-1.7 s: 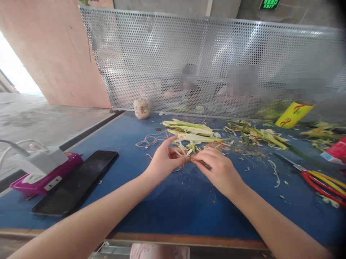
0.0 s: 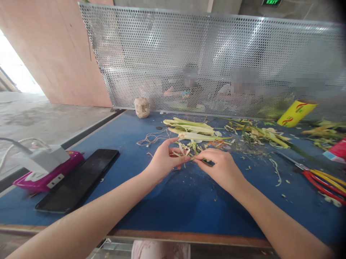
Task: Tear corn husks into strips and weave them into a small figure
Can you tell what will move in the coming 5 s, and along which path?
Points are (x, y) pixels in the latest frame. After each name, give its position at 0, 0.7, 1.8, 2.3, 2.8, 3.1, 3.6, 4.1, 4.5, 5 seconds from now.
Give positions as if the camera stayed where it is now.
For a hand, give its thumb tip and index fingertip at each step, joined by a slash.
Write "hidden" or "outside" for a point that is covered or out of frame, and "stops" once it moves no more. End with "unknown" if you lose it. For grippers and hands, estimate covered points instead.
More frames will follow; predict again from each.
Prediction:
thin braided corn husk strip: (191, 158) (188, 155) (195, 165) (198, 178) (199, 179) (197, 182) (197, 182) (199, 182) stops
layered corn husks with stem base: (198, 137) (198, 137) (198, 137) (198, 137) (198, 137) (190, 137) (200, 130) (194, 131) (198, 132) (198, 132)
left hand: (194, 158)/(181, 140) (193, 158)/(181, 141) (195, 159)/(186, 143) (195, 168)/(195, 157) (192, 169)/(199, 163) (192, 174)/(200, 166) (192, 174)/(199, 168) (191, 173)/(198, 168) (192, 173)/(199, 168) (192, 170)/(196, 161)
right hand: (197, 159)/(194, 163) (193, 163)/(190, 158) (198, 159)/(198, 165) (200, 156)/(199, 166) (205, 145)/(201, 145) (204, 139)/(200, 141) (210, 129)/(207, 131) (204, 134)/(200, 134) (200, 137)/(196, 139) (203, 120)/(202, 120)

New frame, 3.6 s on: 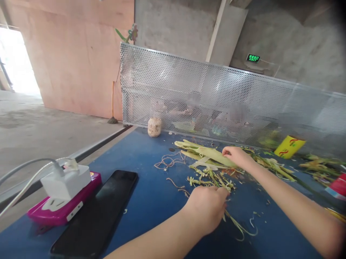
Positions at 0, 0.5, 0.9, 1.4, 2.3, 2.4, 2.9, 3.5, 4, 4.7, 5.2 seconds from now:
long pale corn husk leaf: hidden hidden hidden (224, 149) (222, 198) (222, 198) (227, 204) (235, 207) (228, 207) (226, 208) (216, 200)
left hand: (225, 207)/(230, 199) (224, 204)/(229, 199) (225, 205)/(229, 199) (225, 202)/(226, 191) (221, 177)/(206, 160) (222, 179)/(207, 161) (221, 177)/(203, 158) (228, 178)/(209, 159) (231, 183)/(204, 156) (225, 177)/(203, 158) (231, 185)/(207, 165)
right hand: (226, 155)/(223, 157) (220, 160)/(215, 159) (216, 162)/(212, 164) (223, 147)/(221, 146) (221, 180)/(219, 185) (221, 176)/(217, 179) (218, 178)/(221, 184) (225, 180)/(230, 187) (221, 179)/(222, 187) (220, 178)/(220, 182) (232, 171)/(228, 173)

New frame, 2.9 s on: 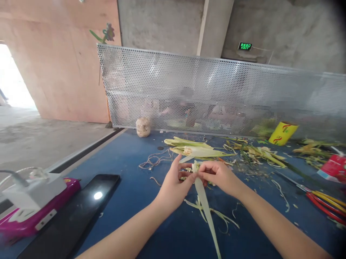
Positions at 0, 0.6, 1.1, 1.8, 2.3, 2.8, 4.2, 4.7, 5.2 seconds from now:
long pale corn husk leaf: (203, 200) (209, 203) (203, 203) (202, 204) (194, 197) (191, 203) (183, 198) (184, 201) (184, 205)
scissors with red and yellow handles: (316, 196) (316, 196) (316, 196) (316, 196) (316, 196) (317, 197) hidden (277, 223) (273, 224)
left hand: (198, 173)/(184, 155) (202, 173)/(188, 156) (205, 178)/(184, 153) (201, 173)/(184, 155) (206, 180)/(189, 161) (204, 180)/(192, 160) (208, 178)/(197, 157) (211, 182)/(201, 158) (213, 185)/(203, 160)
right hand: (195, 174)/(200, 180) (201, 176)/(206, 182) (197, 175)/(200, 182) (196, 174)/(199, 178) (211, 165)/(208, 168) (311, 187)/(309, 182) unknown

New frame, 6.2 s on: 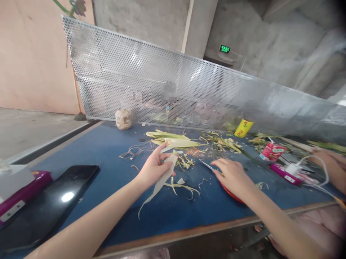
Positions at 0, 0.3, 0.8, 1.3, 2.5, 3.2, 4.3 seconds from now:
long pale corn husk leaf: (161, 181) (160, 181) (160, 181) (164, 180) (172, 185) (170, 184) (170, 189)
small corn husk end piece: (181, 181) (181, 181) (181, 182) (211, 141) hidden hidden hidden
left hand: (176, 163)/(168, 143) (176, 162)/(169, 144) (177, 157)/(172, 147) (177, 158)/(173, 145) (176, 160)/(166, 141) (173, 164)/(166, 137) (175, 165)/(168, 152)
right hand: (214, 171)/(209, 168) (182, 177)/(176, 176) (181, 183)/(178, 181) (207, 146)/(202, 144) (175, 163)/(176, 167) (175, 160)/(178, 169) (172, 168)/(175, 178)

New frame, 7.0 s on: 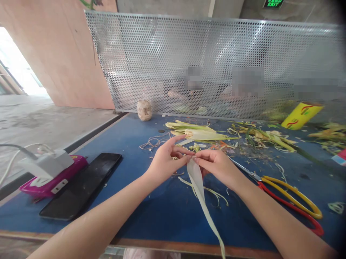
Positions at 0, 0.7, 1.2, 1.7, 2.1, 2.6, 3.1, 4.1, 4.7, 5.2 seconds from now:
long pale corn husk leaf: (198, 186) (193, 189) (192, 191) (204, 194) (208, 195) (203, 200) (202, 201) (204, 195) (201, 194) (191, 196)
left hand: (193, 157)/(188, 137) (190, 160)/(191, 134) (195, 162)/(181, 136) (193, 165)/(187, 144) (194, 172)/(188, 149) (194, 178)/(189, 154) (195, 178)/(189, 152) (193, 174)/(189, 148) (192, 172)/(187, 143) (190, 170)/(192, 136)
right hand: (192, 159)/(188, 163) (194, 158)/(197, 166) (191, 164)/(191, 171) (193, 168)/(195, 176) (192, 170)/(195, 177) (190, 176)/(194, 180) (190, 173)/(194, 178) (192, 173)/(194, 177) (194, 172)/(195, 178) (193, 172)/(196, 174)

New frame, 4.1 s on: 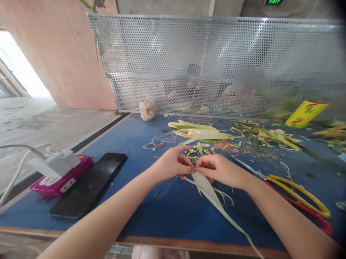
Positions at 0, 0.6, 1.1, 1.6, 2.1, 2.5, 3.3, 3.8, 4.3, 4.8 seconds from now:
long pale corn husk leaf: (210, 194) (206, 192) (197, 194) (202, 193) (200, 195) (201, 195) (206, 197) (206, 195) stops
left hand: (199, 172)/(193, 147) (197, 170)/(191, 142) (195, 169)/(196, 135) (197, 167)/(193, 133) (197, 171)/(196, 150) (201, 166)/(198, 154) (202, 173)/(197, 155) (201, 171)/(195, 151) stops

